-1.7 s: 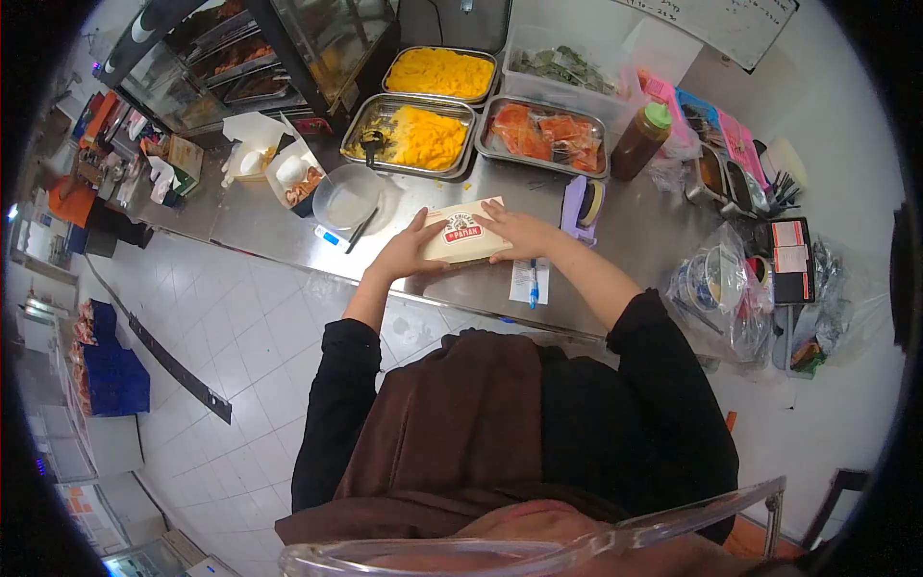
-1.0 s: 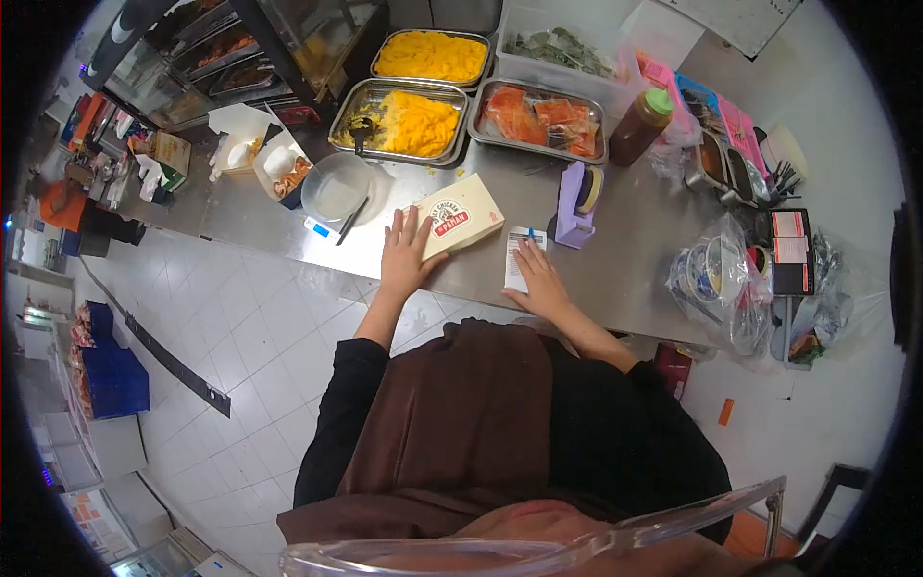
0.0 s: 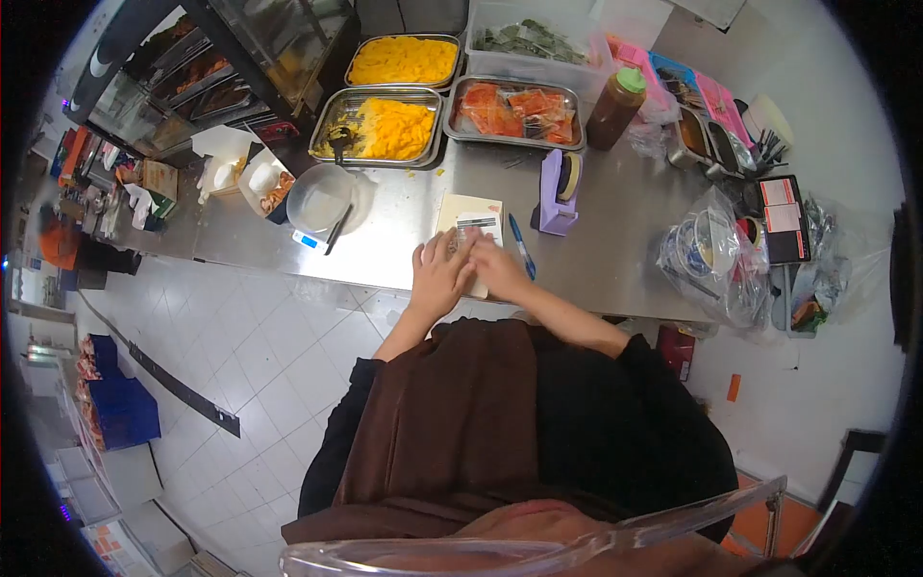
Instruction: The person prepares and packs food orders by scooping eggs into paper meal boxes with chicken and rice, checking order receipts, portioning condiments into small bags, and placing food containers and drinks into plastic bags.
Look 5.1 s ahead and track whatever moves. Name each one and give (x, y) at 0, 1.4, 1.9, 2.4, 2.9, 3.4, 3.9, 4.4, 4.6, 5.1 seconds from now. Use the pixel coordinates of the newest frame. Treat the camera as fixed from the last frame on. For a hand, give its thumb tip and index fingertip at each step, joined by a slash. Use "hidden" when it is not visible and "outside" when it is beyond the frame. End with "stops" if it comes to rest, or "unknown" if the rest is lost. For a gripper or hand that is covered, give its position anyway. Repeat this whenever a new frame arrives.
white order receipt: (479, 237) (474, 248) (475, 247) (479, 249) (480, 250) (486, 244) (557, 265) hidden hidden hidden
left hand: (474, 266)/(467, 235) (476, 270)/(466, 239) (477, 270)/(466, 238) (478, 271)/(467, 240) (478, 270)/(465, 242) (477, 269)/(462, 243) (592, 296)/(600, 277) (605, 268)/(599, 254) (600, 268)/(596, 254) (613, 265)/(616, 252)
right hand: (471, 262)/(462, 249) (493, 238)/(510, 248) (504, 239)/(511, 223) (568, 202)/(564, 204) (544, 217)/(547, 199) (491, 232)/(494, 195) (641, 369)/(640, 363) (693, 334)/(695, 332) (692, 312)/(694, 311) (676, 306)/(678, 307)

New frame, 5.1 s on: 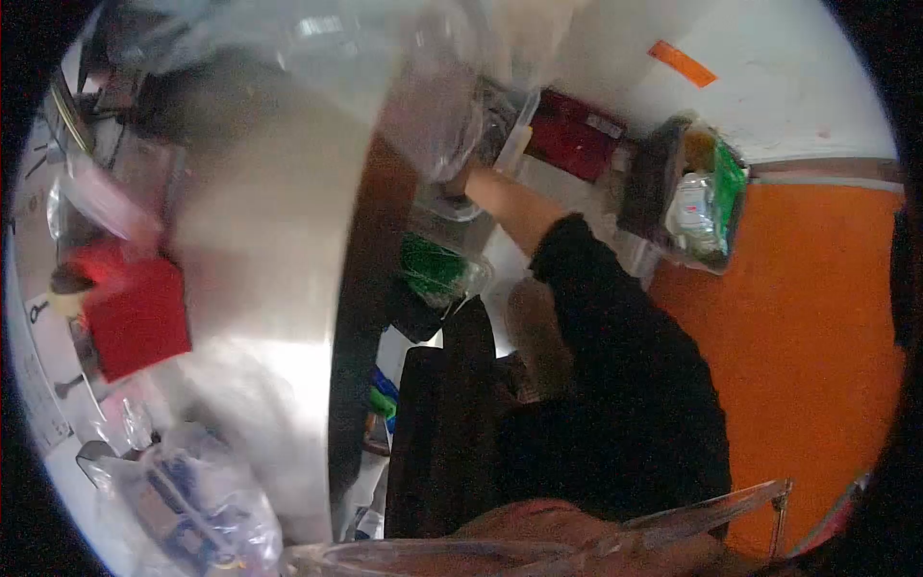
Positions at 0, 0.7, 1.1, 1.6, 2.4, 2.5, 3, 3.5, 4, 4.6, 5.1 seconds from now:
clear plastic bag of brown condiment packets: (476, 144) (416, 140) (441, 121) (457, 132) (683, 229) (832, 397) hidden hidden hidden hidden hidden
left hand: (288, 509)/(268, 509) (285, 536)/(267, 537) (277, 548)/(261, 548) (254, 560)/(238, 558) unknown
right hand: (443, 181)/(449, 171) (403, 153)/(402, 136) (370, 142)/(364, 123) (409, 102)/(411, 84) (746, 252)/(715, 200) unknown

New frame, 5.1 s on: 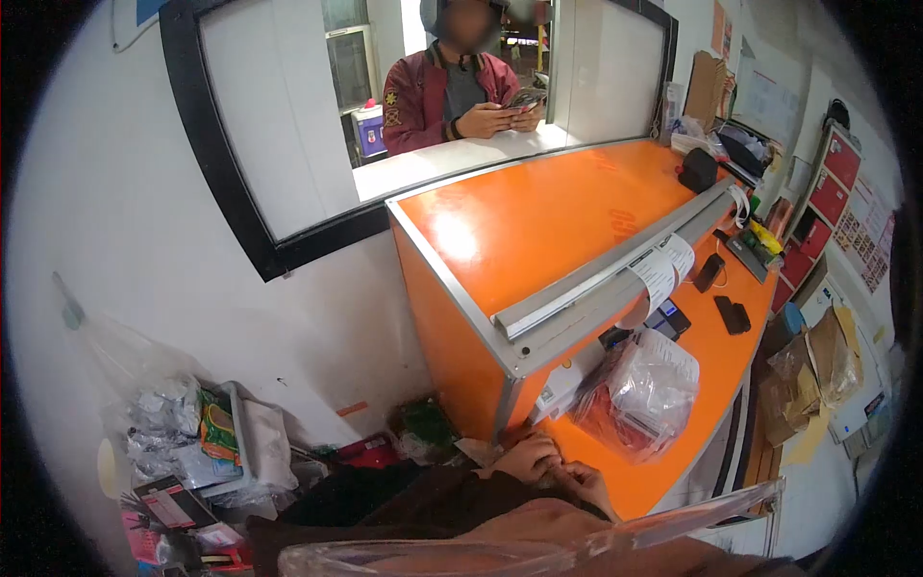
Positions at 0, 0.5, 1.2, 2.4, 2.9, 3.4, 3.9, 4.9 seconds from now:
clear plastic bag of brown condiment packets: (537, 459) (544, 451) (555, 466) (563, 465) (571, 441) (571, 427) (577, 428) (593, 473)
left hand: (557, 462)/(554, 462) (557, 463)/(552, 467) (562, 483)/(557, 483) (560, 489)/(573, 482) (554, 488)/(559, 479) (547, 480)/(551, 472) (535, 475)/(539, 469) (566, 476)/(571, 468)
right hand: (556, 475)/(554, 476) (558, 482)/(552, 476) (566, 502)/(561, 499) (577, 494)/(574, 486) (574, 501)/(567, 490) (584, 480)/(574, 469) (590, 480)/(583, 472) (729, 314)/(727, 287)

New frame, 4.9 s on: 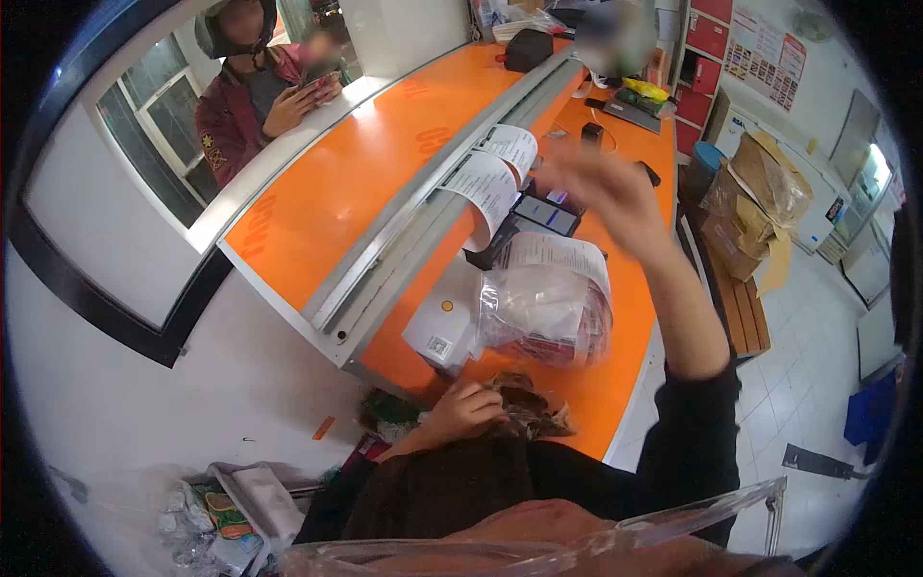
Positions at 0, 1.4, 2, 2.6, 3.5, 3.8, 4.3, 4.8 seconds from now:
clear plastic bag of brown condiment packets: (525, 407) (485, 414) (409, 495) outside hidden hidden hidden hidden
pair of curled printed receipts: (492, 175) (320, 174) hidden hidden hidden hidden hidden hidden
left hand: (499, 420)/(498, 411) (473, 435)/(478, 419) (409, 506)/(404, 500) outside unknown
right hand: (568, 190)/(551, 159) (341, 161)/(345, 144) (202, 373)/(181, 342) outside outside unknown

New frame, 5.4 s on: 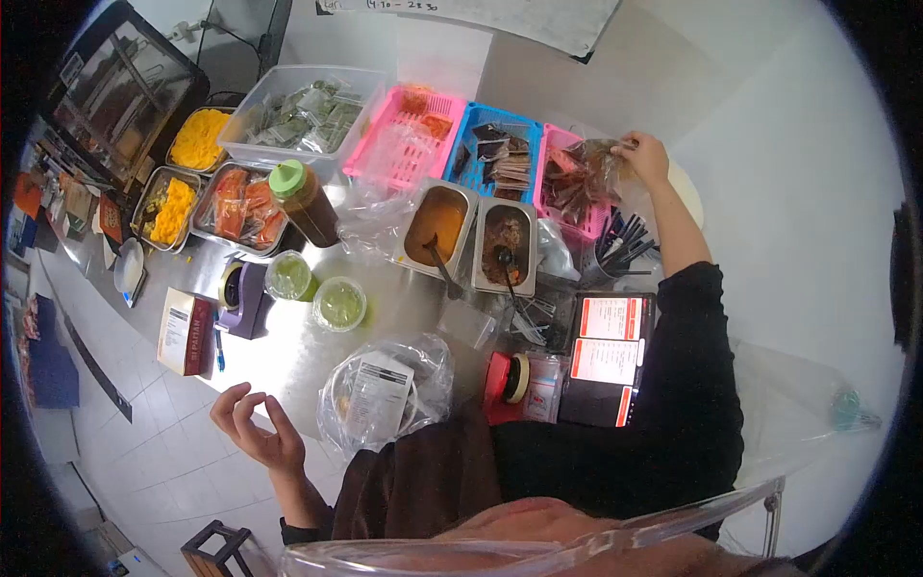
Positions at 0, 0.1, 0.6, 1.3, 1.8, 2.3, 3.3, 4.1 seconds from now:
clear plastic bag of brown condiment packets: (597, 169) (607, 173) (622, 163) (590, 174) (576, 173) (616, 159) (396, 348) (301, 506)
left hand: (264, 398)/(259, 396) (262, 401)/(257, 400) (266, 413)/(261, 412) (274, 397)/(269, 394) (280, 375)/(277, 373) (275, 371)/(274, 370) (309, 534)/(272, 446) (269, 519)/(283, 503)
right hand: (614, 149)/(626, 139) (624, 152)/(638, 145) (653, 140)/(650, 147) (605, 200)/(578, 135) (592, 183)/(571, 149) (630, 149)/(629, 134) (479, 324)/(430, 318) (306, 493)/(309, 489)

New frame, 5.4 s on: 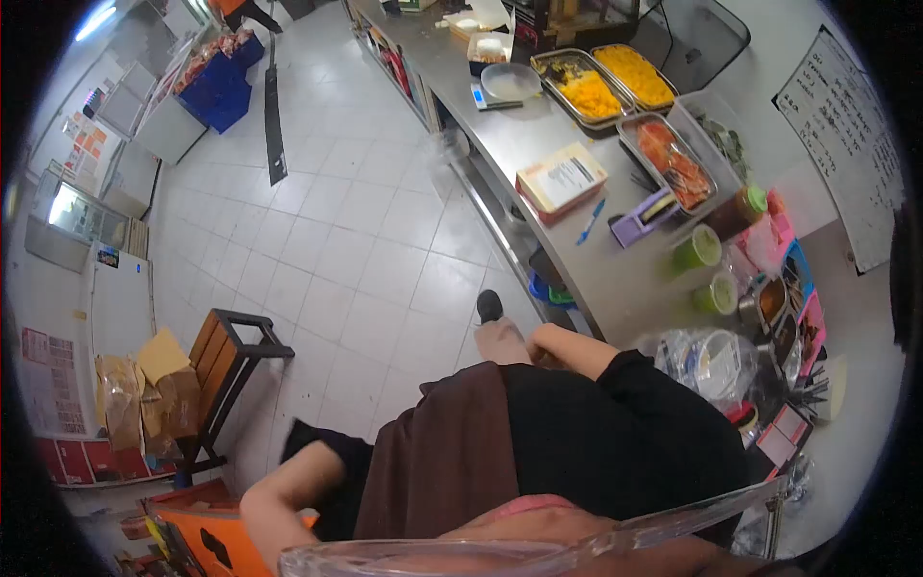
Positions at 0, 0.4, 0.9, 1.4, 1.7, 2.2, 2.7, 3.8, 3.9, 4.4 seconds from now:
white order receipt: hidden hidden hidden outside outside outside outside (398, 2) outside outside
open green meal box with rice and chicken: hidden outside outside outside outside outside outside (426, 23) stops
left hand: outside (164, 372)/(196, 367) (345, 24)/(360, 20) (338, 68)/(345, 73) (328, 64)/(333, 66) outside outside (403, 8)/(406, 10) (408, 4)/(410, 7) (397, 7)/(398, 9)
right hand: (538, 364)/(542, 361) (477, 175)/(473, 169) (435, 109)/(435, 107) (386, 46)/(391, 43) (381, 9)/(386, 2) outside (387, 2)/outside (459, 20)/(466, 20) (465, 23)/(473, 24) (454, 28)/(466, 20)

